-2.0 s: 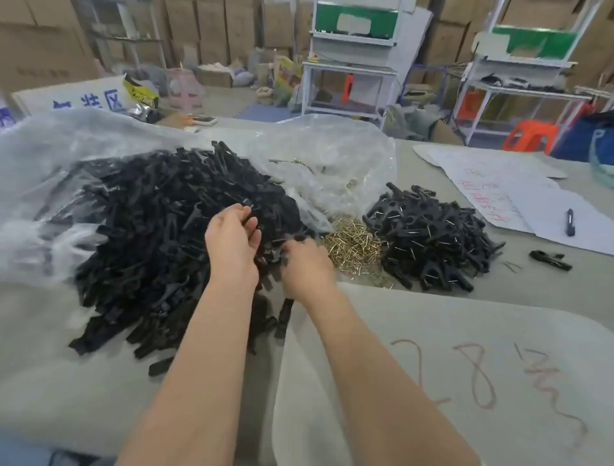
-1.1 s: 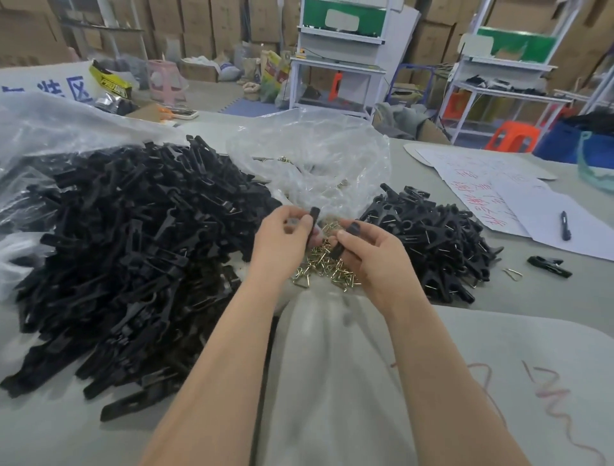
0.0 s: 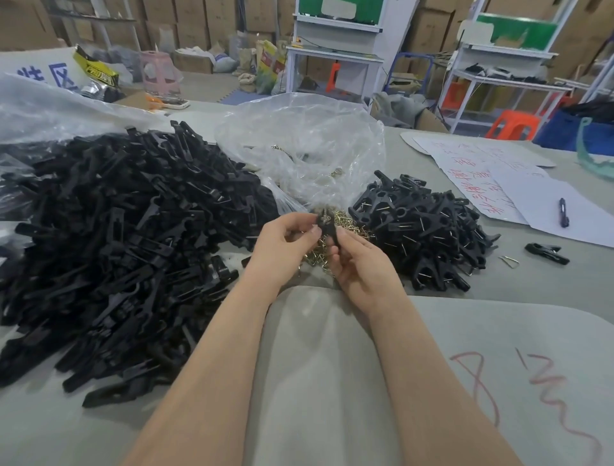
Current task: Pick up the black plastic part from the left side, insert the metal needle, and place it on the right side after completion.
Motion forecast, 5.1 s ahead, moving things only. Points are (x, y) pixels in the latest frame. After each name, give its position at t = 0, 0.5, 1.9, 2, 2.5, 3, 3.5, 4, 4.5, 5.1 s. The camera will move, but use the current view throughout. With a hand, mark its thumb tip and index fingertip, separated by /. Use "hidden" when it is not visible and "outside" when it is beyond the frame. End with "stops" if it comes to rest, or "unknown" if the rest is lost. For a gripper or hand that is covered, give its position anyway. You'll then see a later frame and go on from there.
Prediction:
black plastic clip half: (331, 231) (323, 228) (288, 203) (287, 202) (334, 228) (335, 237) (340, 240) (351, 237) (345, 251) hidden
black plastic clip half: (322, 226) (315, 228) (279, 197) (278, 197) (322, 222) (327, 228) (333, 230) (344, 233) (336, 247) hidden
left hand: (318, 230)/(324, 217) (318, 230)/(317, 225) (279, 202)/(285, 211) (279, 202)/(285, 211) (324, 230)/(317, 219) (327, 239)/(325, 226) (331, 244)/(330, 229) (345, 243)/(347, 228) (347, 258)/(340, 244) (236, 188)/(237, 177)
right hand: (333, 229)/(328, 227) (329, 228)/(321, 221) (302, 261)/(299, 242) (301, 262)/(302, 242) (356, 223)/(350, 212) (349, 226)/(346, 219) (347, 225)/(349, 222) (354, 214)/(310, 238) (330, 233)/(305, 249) (377, 169)/(418, 162)

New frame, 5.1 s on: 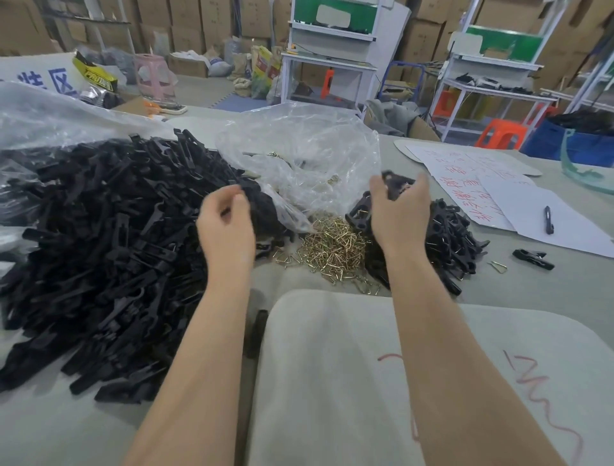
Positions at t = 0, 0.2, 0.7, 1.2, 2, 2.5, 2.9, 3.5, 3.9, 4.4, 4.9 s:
black plastic clip half: hidden hidden (290, 216) (324, 223) (316, 225) (316, 223) (319, 226) (318, 225) (307, 215) (265, 218) (321, 238)
black plastic clip half: hidden hidden hidden (302, 226) (306, 223) (304, 223) (305, 226) (306, 224) (297, 216) (258, 215) (314, 229)
left hand: (238, 195)/(240, 184) (205, 208)/(208, 193) (240, 202)/(244, 190) (304, 235)/(300, 218) (306, 235)/(305, 214) (306, 232)/(299, 218) (304, 228)/(303, 220) (307, 230)/(305, 222) (309, 221)/(299, 221) (253, 204)/(256, 208) (317, 244)/(318, 231)
right hand: (374, 178)/(412, 172) (305, 219)/(310, 193) (287, 220)/(281, 216) (320, 233)/(310, 234) (319, 234)/(312, 218) (318, 236)/(314, 225) (318, 237)/(313, 229) (318, 235)/(313, 229) (311, 236)/(306, 226) (281, 254)/(285, 247) (349, 218)/(351, 214)

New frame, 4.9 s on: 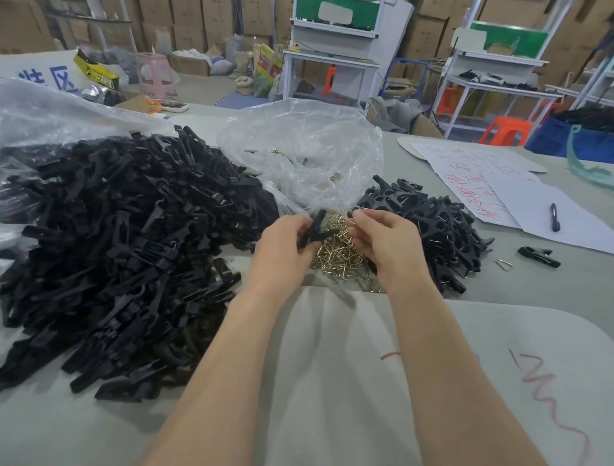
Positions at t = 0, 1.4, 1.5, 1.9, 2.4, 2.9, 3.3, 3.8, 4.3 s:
black plastic clip half: (321, 235) (327, 247) (327, 248) (327, 247) (329, 244) (346, 245) (347, 253) (338, 240) hidden
black plastic clip half: (315, 226) (323, 235) (323, 236) (323, 236) (325, 232) (337, 237) (339, 243) (330, 231) hidden
brass wire spring: (347, 222) (336, 237) (336, 238) (333, 238) (334, 236) (346, 238) (346, 244) (338, 232) hidden
left hand: (318, 242)/(319, 229) (321, 252)/(325, 238) (323, 252)/(326, 239) (322, 252)/(324, 241) (319, 249)/(323, 230) (340, 253)/(336, 239) (341, 258)/(345, 241) (335, 246)/(335, 230) (218, 203)/(221, 190)
right hand: (351, 215)/(352, 211) (339, 233)/(341, 239) (338, 234)/(340, 239) (335, 235)/(338, 241) (336, 231)/(341, 240) (341, 232)/(321, 244) (341, 239)/(317, 254) (340, 215)/(317, 245) (362, 204)/(391, 160)

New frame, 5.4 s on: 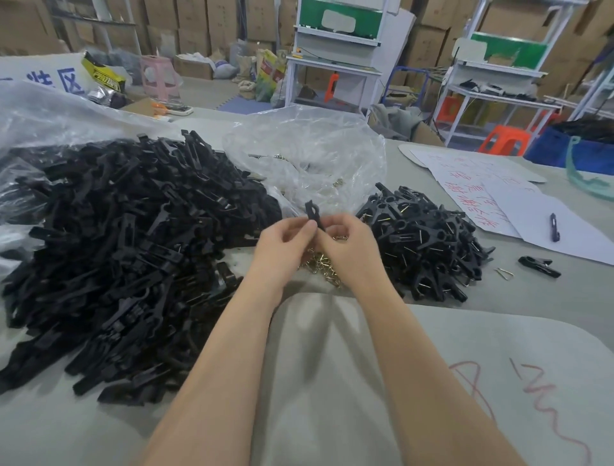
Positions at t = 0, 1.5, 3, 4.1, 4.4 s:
black plastic clip half: (317, 216) (317, 229) (287, 202) (275, 200) (290, 202)
black plastic clip half: (310, 212) (307, 226) (276, 204) (265, 197) (283, 199)
left hand: (313, 224)/(312, 223) (307, 235)/(305, 218) (273, 207)/(275, 206) (270, 205)/(275, 211) (284, 212)/(287, 211)
right hand: (308, 226)/(316, 222) (322, 236)/(320, 225) (317, 247)/(314, 245) (313, 254)/(305, 245) (329, 228)/(326, 228)

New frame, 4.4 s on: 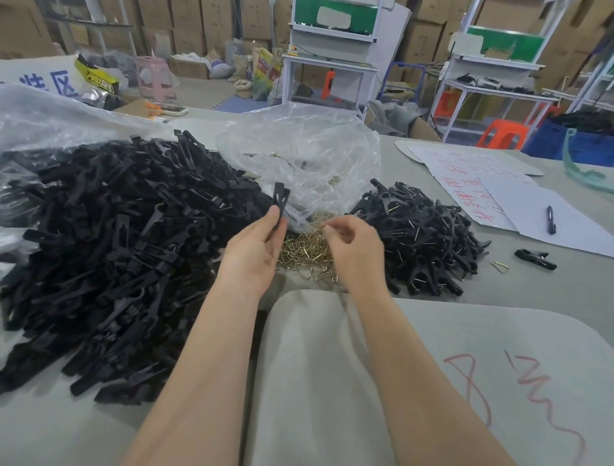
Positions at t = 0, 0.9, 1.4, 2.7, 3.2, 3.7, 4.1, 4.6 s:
black plastic clip half: (284, 200) (318, 217) (325, 231) (326, 234) (341, 238) (345, 249) (346, 256) (347, 256)
black plastic clip half: (277, 197) (309, 216) (317, 221) (318, 224) (329, 227) (337, 241) (338, 248) (335, 250)
brass wire spring: (326, 229) (339, 222) (342, 210) (331, 225) (339, 231) hidden hidden hidden
left hand: (279, 210)/(282, 209) (308, 226)/(302, 225) (316, 236)/(312, 224) (317, 240)/(316, 226) (335, 245)/(333, 230) (335, 254)/(337, 239) (340, 259)/(342, 239) (338, 261)/(350, 244)
right hand: (324, 225)/(321, 225) (342, 221)/(341, 221) (347, 213)/(346, 209) (333, 217)/(335, 227) (333, 225)/(332, 227) (340, 235)/(320, 247) (342, 244)/(326, 253) (339, 245)/(322, 255)

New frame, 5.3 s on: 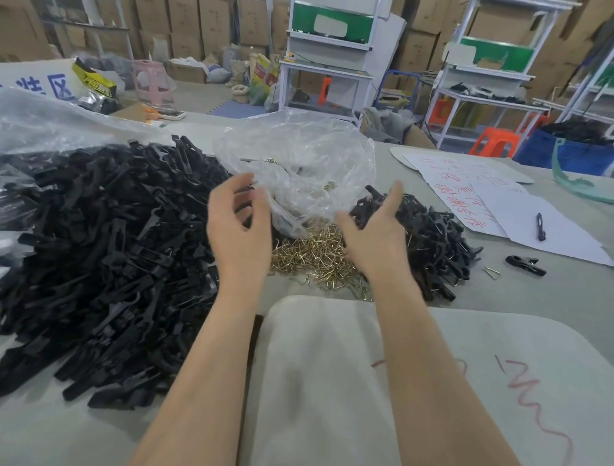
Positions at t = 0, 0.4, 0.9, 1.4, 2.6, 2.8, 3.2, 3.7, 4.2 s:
black plastic clip half: hidden hidden (316, 244) (323, 227) (315, 241) (317, 234) (310, 233) stops
black plastic clip half: hidden hidden (296, 217) (298, 227) (306, 237) (293, 237) (301, 232) stops
left hand: (260, 189)/(251, 173) (209, 179)/(208, 163) (300, 225)/(303, 220) (290, 227)/(290, 227) (305, 239)/(308, 229) (292, 235)/(293, 223) (301, 235)/(300, 221) stops

